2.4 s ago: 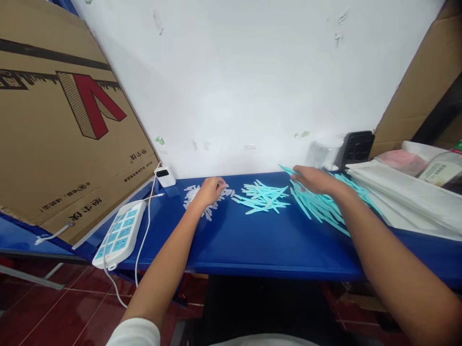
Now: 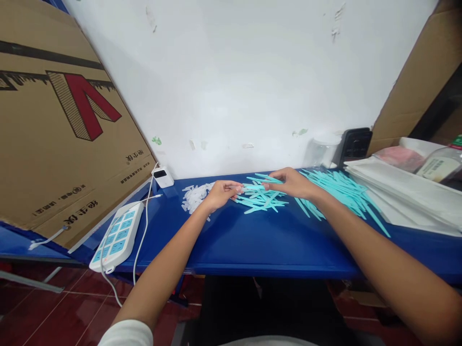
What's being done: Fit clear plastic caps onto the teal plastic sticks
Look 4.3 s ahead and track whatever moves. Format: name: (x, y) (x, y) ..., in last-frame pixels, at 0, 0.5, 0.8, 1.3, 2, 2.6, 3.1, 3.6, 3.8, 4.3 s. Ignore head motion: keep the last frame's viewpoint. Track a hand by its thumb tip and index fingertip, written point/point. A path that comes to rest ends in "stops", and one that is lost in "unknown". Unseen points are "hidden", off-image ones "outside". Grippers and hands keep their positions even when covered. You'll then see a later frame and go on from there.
left hand: (244, 188)/(244, 187) (250, 192)/(249, 190) (248, 188)/(248, 185) (240, 184)/(240, 180) (243, 185)/(245, 183) (246, 190)/(251, 189) (250, 194)/(253, 190) (243, 186)/(242, 184) (244, 184)/(242, 185) (240, 180)/(236, 181)
right hand: (263, 187)/(272, 191) (260, 193)/(265, 196) (259, 189)/(264, 194) (262, 179)/(267, 185) (261, 180)/(273, 192) (261, 184)/(271, 195) (257, 188)/(268, 198) (268, 175)/(267, 182) (264, 180)/(264, 186) (260, 186)/(260, 190)

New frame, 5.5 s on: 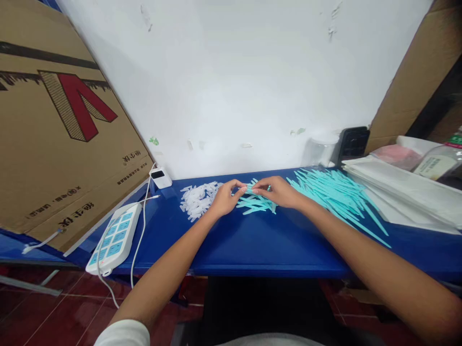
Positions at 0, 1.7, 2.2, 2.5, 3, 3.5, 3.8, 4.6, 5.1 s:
bunch of teal plastic sticks: hidden hidden (306, 189) (302, 180) (293, 165) (274, 171) (275, 171) (272, 174) (276, 174)
left hand: (247, 188)/(246, 189) (223, 189)/(224, 194) (221, 190)/(222, 194) (222, 190)/(223, 194) (227, 180)/(227, 185) (230, 181)/(231, 186) (227, 180)/(228, 185) (225, 181)/(230, 182) (231, 179)/(231, 185)
right hand: (252, 192)/(251, 194) (295, 197)/(305, 193) (297, 201)/(309, 195) (294, 188)/(309, 191) (295, 168)/(300, 171) (272, 176)/(280, 183) (272, 174)/(279, 182) (269, 179)/(276, 187) (272, 178)/(277, 186)

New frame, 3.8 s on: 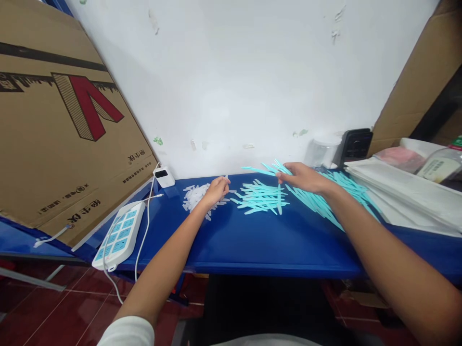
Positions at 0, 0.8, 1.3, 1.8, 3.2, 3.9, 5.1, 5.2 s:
left hand: (230, 179)/(230, 184) (227, 180)/(232, 181) (234, 178)/(233, 185) (234, 178)/(227, 189) (245, 186)/(240, 198) (236, 182)/(238, 181) (243, 188)/(243, 194) (244, 188)/(244, 195)
right hand: (274, 174)/(281, 182) (272, 179)/(278, 186) (274, 178)/(279, 186) (275, 171)/(277, 176) (266, 180)/(270, 184) (269, 175)/(276, 184) (267, 181)/(267, 181) (266, 181)/(267, 182)

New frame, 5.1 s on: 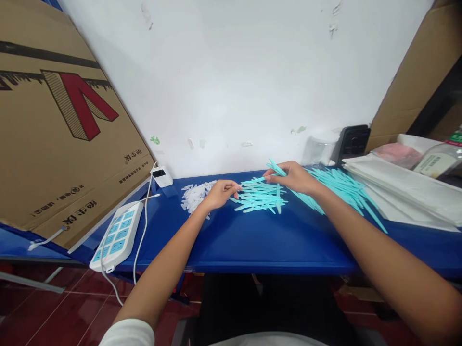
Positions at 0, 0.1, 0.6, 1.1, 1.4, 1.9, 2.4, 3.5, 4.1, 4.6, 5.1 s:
bunch of teal plastic sticks: (277, 170) (276, 171) (269, 177) (274, 174) (271, 174) (262, 178) (261, 177) (263, 180) (258, 182) (259, 181) (263, 185)
left hand: (242, 187)/(242, 193) (242, 187)/(243, 194) (248, 191)/(244, 202) (225, 190)/(232, 174) (228, 192)/(232, 176) (237, 182)/(232, 177) (238, 180)/(234, 176) (244, 195)/(242, 184) (237, 188)/(243, 173) (236, 186)/(249, 169) (246, 193)/(261, 185)
right hand: (265, 179)/(265, 179) (264, 180)/(265, 180) (259, 185)/(258, 184) (266, 181)/(267, 181) (267, 177)/(269, 182) (259, 182)/(263, 188) (259, 181)/(261, 187) (260, 184)/(265, 185) (256, 188)/(260, 191) (255, 188)/(260, 191) (254, 190)/(255, 187)

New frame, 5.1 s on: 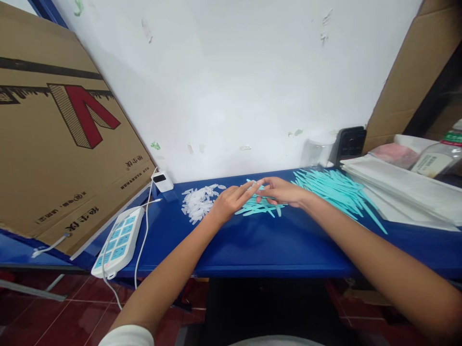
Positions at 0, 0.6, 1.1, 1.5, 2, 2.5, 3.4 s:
bunch of teal plastic sticks: (261, 187) (262, 181) (261, 181) (256, 186) (264, 182) (265, 176) (260, 185)
clear plastic cap: hidden hidden hidden hidden hidden (225, 202) (235, 183)
left hand: (244, 196)/(260, 188) (238, 182)/(239, 195) (240, 183)/(236, 197) (244, 189)/(241, 200) (225, 185)/(220, 186) (228, 204)/(225, 200) (234, 181)/(231, 182)
right hand: (253, 193)/(254, 190) (256, 187)/(262, 184) (255, 188)/(263, 185) (250, 193)/(259, 189) (257, 186)/(266, 189) (264, 178)/(270, 189) (256, 188)/(258, 196)

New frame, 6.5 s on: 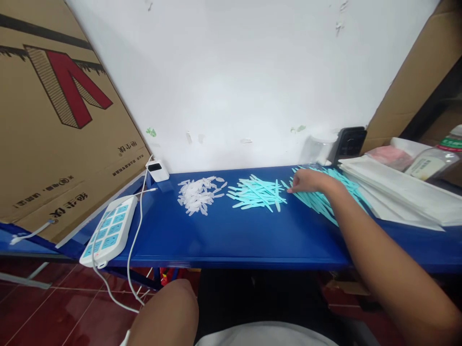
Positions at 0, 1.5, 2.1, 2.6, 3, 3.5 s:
bunch of teal plastic sticks: hidden (289, 185) (279, 163) (266, 170) (267, 168) (269, 167)
right hand: (289, 193)/(297, 191) (291, 195)/(295, 194) (277, 171)/(278, 176) (266, 175)/(266, 182) (266, 177)/(278, 183) (269, 172)/(270, 181)

